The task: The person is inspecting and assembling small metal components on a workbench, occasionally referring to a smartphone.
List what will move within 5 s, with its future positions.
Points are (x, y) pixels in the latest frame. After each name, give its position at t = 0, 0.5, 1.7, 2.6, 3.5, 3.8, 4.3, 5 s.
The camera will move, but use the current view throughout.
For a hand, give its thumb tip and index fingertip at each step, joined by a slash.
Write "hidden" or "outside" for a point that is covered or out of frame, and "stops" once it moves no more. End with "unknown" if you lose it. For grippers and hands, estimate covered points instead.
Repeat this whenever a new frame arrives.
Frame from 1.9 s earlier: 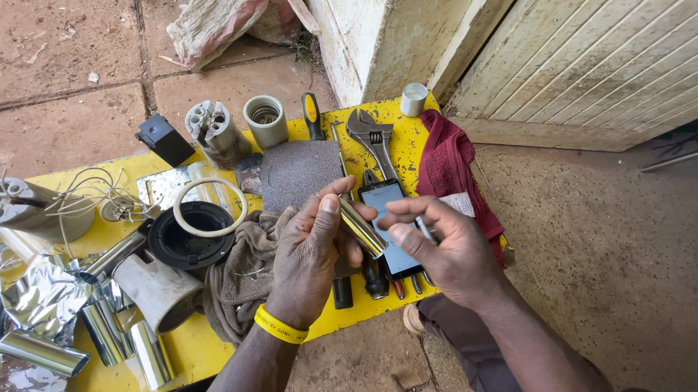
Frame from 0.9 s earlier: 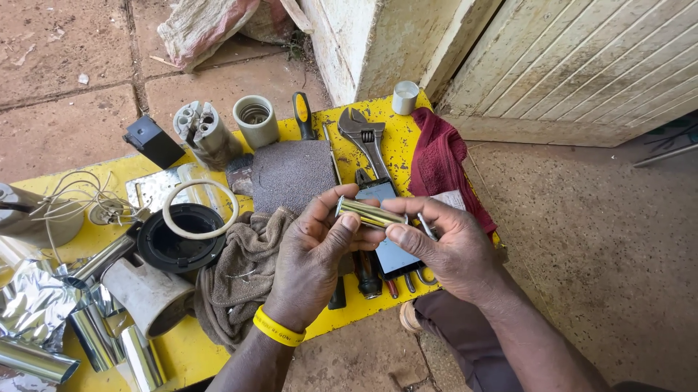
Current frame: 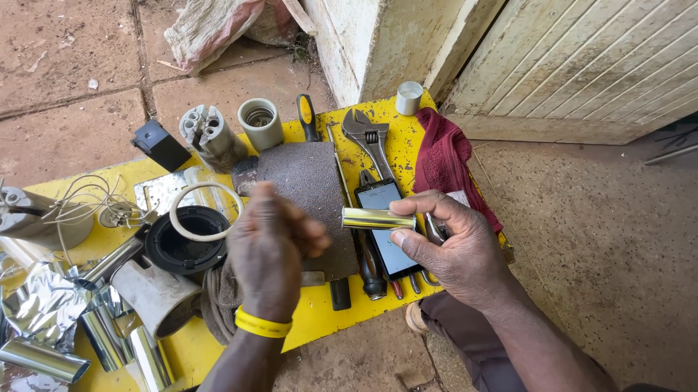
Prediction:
shiny foil-wound cylinder: (378, 219) (366, 219) (371, 225) (343, 212) (308, 230) (313, 221) (331, 217) (323, 215)
small flat metal tool: (434, 228) (431, 225) (443, 206) (428, 206) (446, 230) (452, 210) (430, 231) (421, 230)
left hand: (258, 192)/(300, 209) (348, 218)/(360, 208) (343, 217)/(363, 210) (331, 207)/(339, 181) (305, 197)/(322, 196) (302, 199)/(327, 185) (338, 237)/(340, 187) (325, 218)/(334, 186)
right hand: (396, 234)/(396, 207) (395, 223)/(386, 211) (419, 195)/(403, 218) (399, 205)/(390, 206) (432, 233)/(410, 234) (435, 217)/(412, 211) (415, 228)/(393, 221) (407, 228)/(386, 219)

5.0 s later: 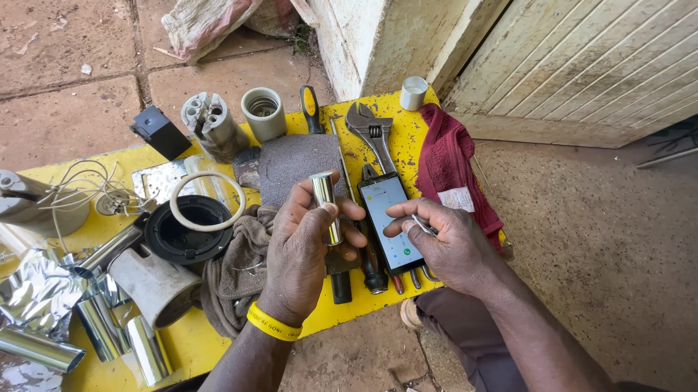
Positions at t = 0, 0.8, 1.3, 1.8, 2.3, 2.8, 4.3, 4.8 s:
shiny foil-wound cylinder: (327, 208) (331, 214) (330, 209) (350, 203) (354, 217) (362, 213) (313, 228) (311, 222)
small flat metal tool: (423, 225) (454, 211) (446, 218) (455, 210) (443, 212) (425, 228) (450, 200) (447, 194)
left hand: (329, 211)/(338, 179) (326, 205)/(344, 185) (329, 210)/(341, 182) (345, 218)/(342, 173) (364, 214)/(361, 198) (359, 215)/(372, 203) (294, 189)/(324, 206) (283, 187)/(333, 218)
right hand: (409, 224)/(388, 214) (440, 216)/(418, 212) (433, 224)/(412, 224) (438, 215)/(417, 214) (411, 216)/(404, 191) (389, 232)/(387, 210) (423, 202)/(416, 198) (425, 201)/(420, 188)

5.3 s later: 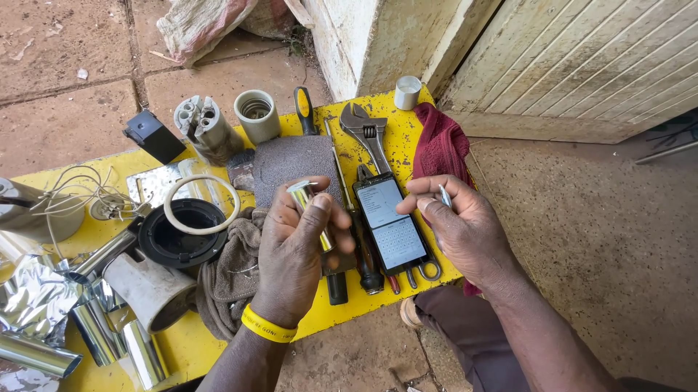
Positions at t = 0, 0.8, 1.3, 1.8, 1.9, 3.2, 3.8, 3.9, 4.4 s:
shiny foil-wound cylinder: (313, 216) (312, 226) (313, 227) (328, 214) (326, 211) (341, 214) (335, 201) (333, 206) (329, 201)
small flat metal tool: (446, 198) (446, 211) (445, 205) (443, 206) (445, 205) (422, 224) (428, 217) (433, 209) (430, 211)
left hand: (322, 197)/(327, 184) (292, 185)/(335, 214) (288, 186)/(337, 211) (326, 213)/(339, 184) (329, 223)/(337, 180) (348, 207)/(344, 203) (343, 216)/(341, 180) (335, 202)/(342, 195) (343, 205)/(331, 188)
right hand: (420, 202)/(407, 186) (434, 216)/(415, 203) (430, 209)/(410, 195) (424, 201)/(405, 188) (426, 199)/(407, 184) (406, 222)/(386, 198) (409, 214)/(388, 192) (415, 207)/(398, 185) (418, 208)/(399, 188)

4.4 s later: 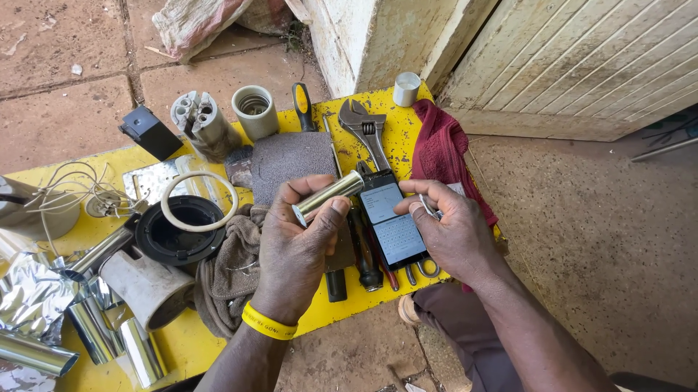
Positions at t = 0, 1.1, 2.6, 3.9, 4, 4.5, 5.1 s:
shiny foil-wound cylinder: (328, 198) (369, 212) (353, 187) (379, 195) (379, 194) (350, 177) (357, 201)
small flat metal tool: (430, 208) (415, 224) (416, 222) (436, 197) (436, 193) (443, 189) (413, 222)
left hand: (342, 202)/(330, 185) (370, 218)/(358, 191) (330, 199)/(330, 179) (356, 209)/(359, 185) (359, 211)/(360, 188) (322, 190)/(330, 176) (325, 194)/(335, 192)
right hand: (417, 205)/(399, 186) (380, 231)/(375, 199) (404, 220)/(382, 192) (399, 195)/(393, 178) (399, 191)/(393, 174) (409, 186)/(398, 155) (405, 226)/(383, 197)

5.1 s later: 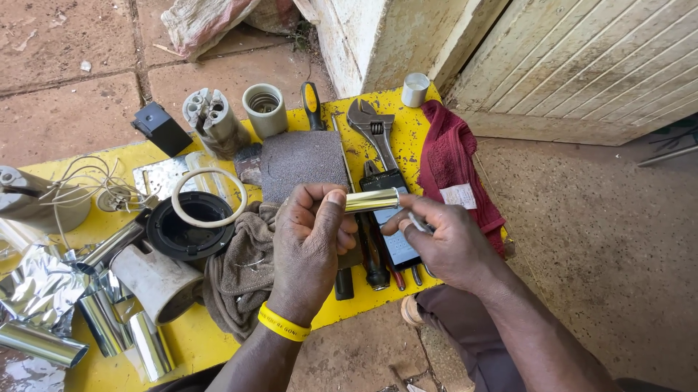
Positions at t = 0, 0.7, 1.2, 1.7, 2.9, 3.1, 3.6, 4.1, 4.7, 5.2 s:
shiny foil-wound cylinder: (364, 201) (370, 201) (384, 201) (348, 190) (367, 205) (359, 203) (361, 199) (353, 190) (356, 199) (372, 207)
small flat metal tool: (419, 223) (446, 200) (437, 207) (461, 197) (431, 216) (430, 216) (431, 214) (441, 206) (444, 200) (433, 209)
left hand: (333, 194)/(342, 192) (353, 214)/(355, 193) (365, 211)/(370, 180) (322, 189)/(330, 186) (357, 209)/(361, 191) (350, 205)/(354, 188) (356, 214)/(354, 185) (350, 210)/(347, 183) (335, 208)/(349, 189) (356, 221)/(365, 196)
right hand: (411, 227)/(389, 198) (432, 200)/(413, 173) (404, 207)/(398, 183) (430, 194)/(418, 166) (420, 221)/(397, 195) (421, 218)/(398, 193) (419, 220)/(396, 194) (427, 207)/(407, 182) (430, 197)/(413, 173) (404, 203)/(393, 181)

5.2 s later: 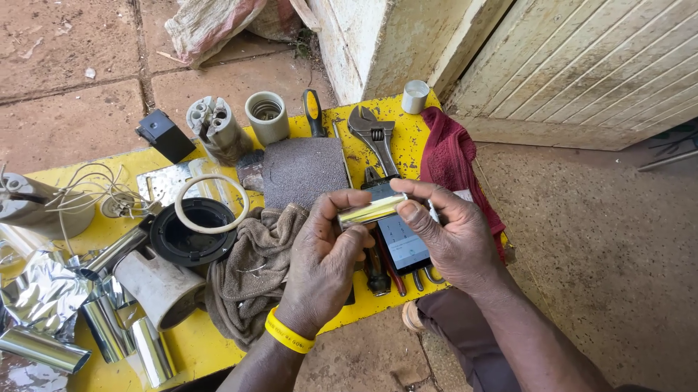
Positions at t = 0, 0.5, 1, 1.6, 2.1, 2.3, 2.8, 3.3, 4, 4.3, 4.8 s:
shiny foil-wound cylinder: (372, 211) (364, 200) (355, 200) (258, 223) (204, 260) (205, 267) (211, 275) (164, 269) (200, 275) (182, 271) (178, 270)
small flat metal tool: (433, 212) (445, 227) (456, 203) (307, 238) (277, 237) (249, 226) (228, 216) (211, 240) (220, 221) (236, 215) (222, 246)
left hand: (356, 225)/(365, 200) (343, 204)/(352, 188) (335, 202)/(341, 183) (230, 243)/(215, 185) (178, 222)/(209, 224) (152, 221)/(208, 216) (182, 259)/(220, 217) (135, 271)/(180, 220) (154, 281)/(182, 222) (152, 269)/(186, 241) (162, 273)/(189, 250)
right hand: (404, 207)/(393, 185) (424, 228)/(406, 226) (432, 199)/(410, 187) (269, 247)/(271, 214) (262, 228)/(253, 205) (239, 217)/(220, 190) (232, 223)/(217, 214) (184, 254)/(182, 242) (219, 243)/(221, 247) (219, 239)/(211, 238) (193, 261)/(187, 263)

